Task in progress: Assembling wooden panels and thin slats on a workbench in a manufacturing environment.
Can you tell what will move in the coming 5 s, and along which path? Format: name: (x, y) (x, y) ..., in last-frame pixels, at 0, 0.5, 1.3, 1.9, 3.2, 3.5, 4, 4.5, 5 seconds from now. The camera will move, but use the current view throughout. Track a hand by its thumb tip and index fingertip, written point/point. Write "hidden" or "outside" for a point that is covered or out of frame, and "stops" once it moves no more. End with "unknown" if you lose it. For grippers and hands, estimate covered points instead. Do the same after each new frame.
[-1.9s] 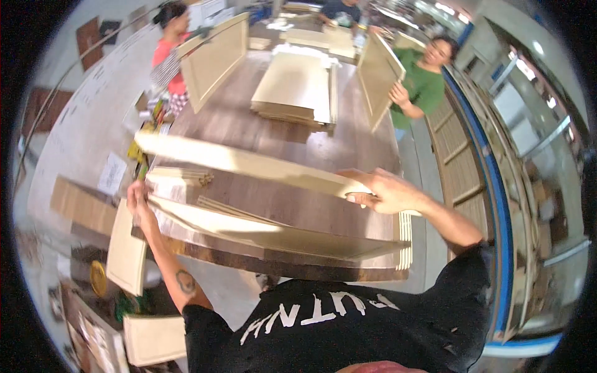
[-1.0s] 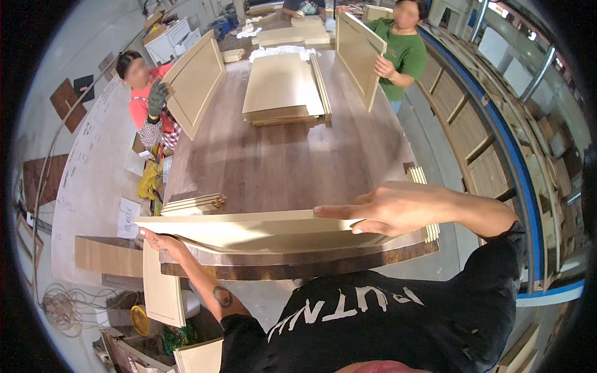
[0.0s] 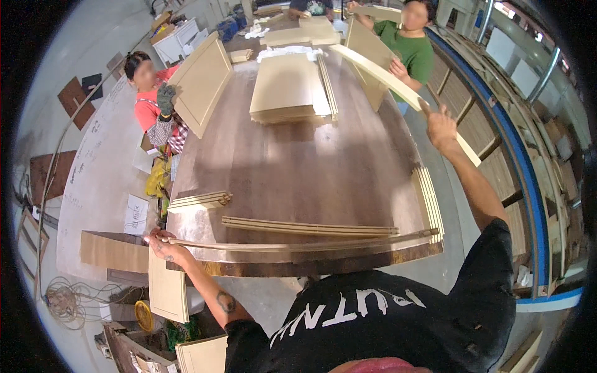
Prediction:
long flat cream wooden frame rail: (401, 89) (427, 99) (355, 141) (262, 171) (264, 225) (262, 225) (275, 212) (336, 145) (395, 155)
large cream wooden door panel: (298, 247) (301, 251) (306, 249) (293, 246) (284, 243) (281, 244) (293, 238) (303, 239) (309, 240)
left hand: (144, 239)/(157, 231) (145, 242)/(157, 236) (146, 239)/(158, 232) (147, 235)/(164, 217) (142, 221)/(154, 208) (142, 214)/(157, 205) (142, 224)/(158, 210) (144, 223)/(163, 213) (142, 225)/(162, 215)
right hand: (435, 122)/(420, 99) (445, 128)/(441, 109) (420, 168)/(408, 143) (403, 212)/(375, 182) (374, 233)/(332, 213) (368, 232)/(327, 212) (368, 216)/(337, 191) (395, 180)/(381, 147) (416, 181)/(414, 161)

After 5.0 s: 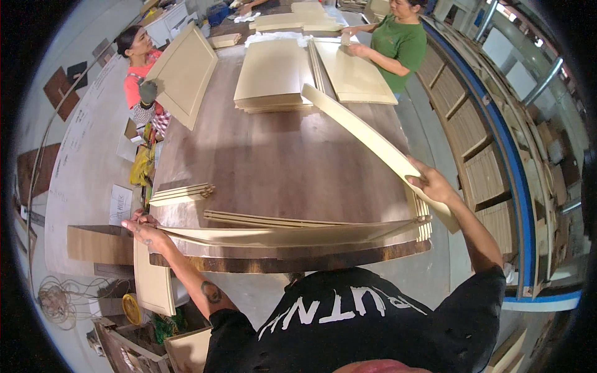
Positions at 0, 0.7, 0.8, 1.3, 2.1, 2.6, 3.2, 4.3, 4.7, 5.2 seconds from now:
long flat cream wooden frame rail: (387, 152) (390, 138) (407, 130) (382, 109) (387, 154) (382, 154) (389, 143) (329, 145) (334, 78) (356, 71)
large cream wooden door panel: (294, 237) (292, 247) (295, 246) (292, 251) (290, 249) (292, 246) (295, 245) (291, 243) (291, 237) (292, 238)
left hand: (122, 223)/(143, 211) (121, 236)/(140, 223) (121, 235)/(139, 223) (122, 243)/(138, 230) (122, 240)/(137, 228) (123, 237)/(138, 225) (123, 236)/(139, 224) (125, 226)/(141, 218) (126, 223)/(142, 214) (126, 221)/(142, 213)
right hand: (408, 181)/(407, 159) (402, 153)/(403, 139) (405, 143)/(406, 131) (402, 128)/(402, 125) (393, 167)/(396, 154) (388, 168)/(390, 160) (388, 147)/(391, 138) (416, 187)/(416, 174) (397, 133)/(401, 127) (357, 88)/(361, 90)

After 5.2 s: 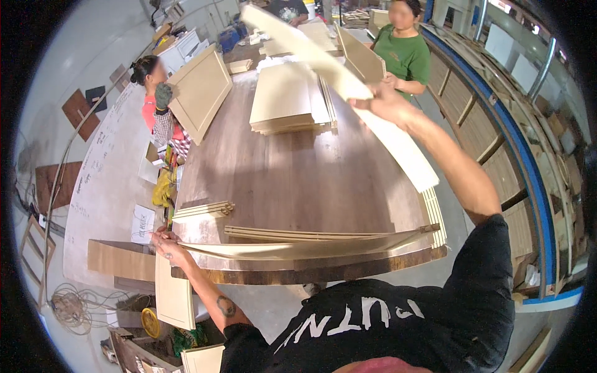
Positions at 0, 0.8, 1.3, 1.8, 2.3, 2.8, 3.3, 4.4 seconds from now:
long flat cream wooden frame rail: (350, 86) (353, 126) (368, 135) (365, 150) (364, 155) (375, 169) (380, 191) (397, 185)
large cream wooden door panel: (308, 250) (311, 248) (309, 247) (305, 245) (306, 246) (286, 252) (239, 263) (285, 264)
left hand: (150, 233)/(165, 227) (149, 232)/(165, 226) (148, 230)/(165, 224) (146, 229)/(162, 223) (144, 230)/(160, 223) (140, 233)/(154, 227) (130, 239)/(140, 239) (153, 242)/(161, 244)
right hand: (352, 102)/(357, 103) (382, 157)/(382, 156) (392, 167)/(393, 166) (391, 181)/(393, 179) (395, 186)/(395, 179) (398, 203)/(397, 199) (387, 224)/(386, 224) (397, 204)/(398, 205)

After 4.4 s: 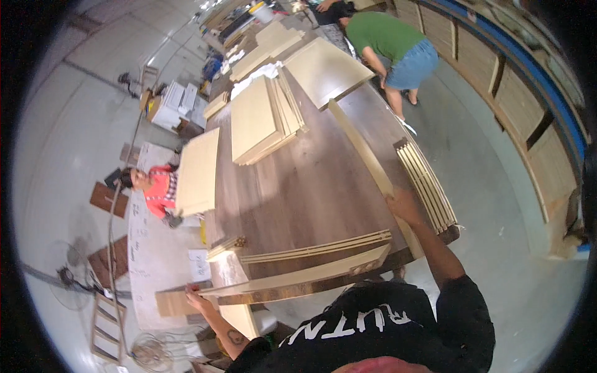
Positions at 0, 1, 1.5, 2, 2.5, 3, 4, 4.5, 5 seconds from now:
long flat cream wooden frame rail: (378, 173) (348, 122) (219, 166) (218, 249) (218, 264) (231, 271) (263, 263) (268, 246) (276, 250)
large cream wooden door panel: (298, 277) (287, 285) (263, 285) (250, 286) (248, 277) (261, 274) (269, 277) (282, 272) (293, 286)
left hand: (184, 292)/(191, 290) (191, 294)/(193, 292) (183, 294)/(190, 279) (182, 295)/(188, 275) (182, 292)/(186, 274) (174, 278)/(182, 267) (171, 279)/(177, 269) (170, 280)/(174, 268) (265, 251)/(243, 222)
right hand: (382, 195)/(387, 193) (372, 145)/(380, 138) (294, 193)/(310, 177) (255, 266)/(260, 251) (251, 282)/(257, 263) (276, 281)/(280, 260) (413, 240)/(409, 197) (376, 235)/(375, 221) (372, 227)/(375, 204)

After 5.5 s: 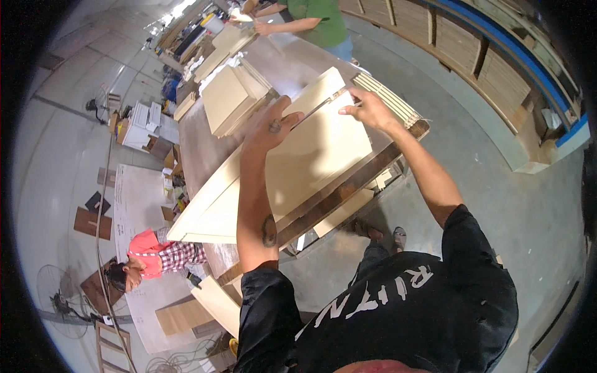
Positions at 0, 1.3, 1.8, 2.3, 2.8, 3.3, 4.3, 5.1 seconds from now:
long flat cream wooden frame rail: (248, 147) (249, 163) (250, 159) (228, 189) (250, 162) (218, 198) (230, 189) (243, 182)
large cream wooden door panel: (285, 175) (272, 184) (282, 178) (255, 209) (265, 192) (234, 218) (238, 211) (253, 204)
left hand: (303, 116)/(288, 107) (312, 128)/(296, 116) (246, 181)/(235, 161) (244, 180)/(242, 174) (266, 157)/(269, 156) (215, 219)/(206, 212) (175, 206)/(168, 199) (191, 204)/(192, 199)
right hand: (340, 111)/(348, 104) (289, 84)/(304, 74) (294, 92)/(307, 77) (290, 76)/(291, 57) (257, 128)/(268, 112) (156, 166)/(163, 125) (196, 192)/(207, 178) (301, 78)/(326, 71)

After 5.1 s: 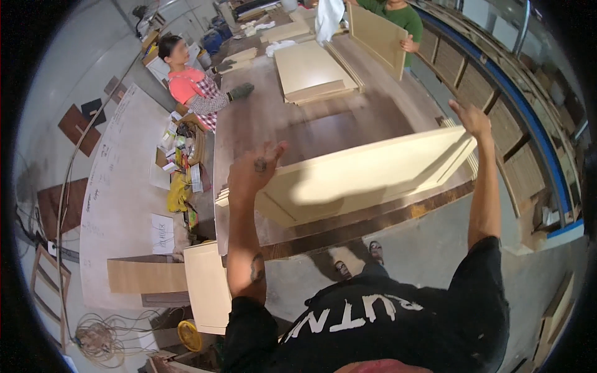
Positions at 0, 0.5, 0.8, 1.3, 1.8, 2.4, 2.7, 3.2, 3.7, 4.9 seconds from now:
long flat cream wooden frame rail: (359, 157) (380, 156) (378, 154) (395, 157) (407, 145) (398, 122) (430, 36) (386, 147) (390, 132) (399, 144)
large cream wooden door panel: (359, 185) (378, 182) (376, 178) (395, 178) (409, 167) (406, 160) (438, 106) (393, 168) (395, 154) (404, 159)
left hand: (284, 149)/(270, 145) (277, 151)/(266, 146) (274, 151)/(262, 151) (213, 197)/(224, 186) (200, 193)/(217, 183) (189, 180)/(194, 168) (122, 172)/(124, 157) (212, 193)/(227, 184) (221, 178)/(237, 168) (207, 190)/(232, 181)
right hand: (454, 101)/(460, 106) (537, 57)/(529, 61) (463, 102)/(470, 113) (486, 122)/(473, 119) (495, 129)/(465, 119) (486, 106)/(472, 120) (544, 55)/(513, 54) (478, 113)/(469, 128) (481, 105)/(472, 119) (506, 114)/(493, 115)

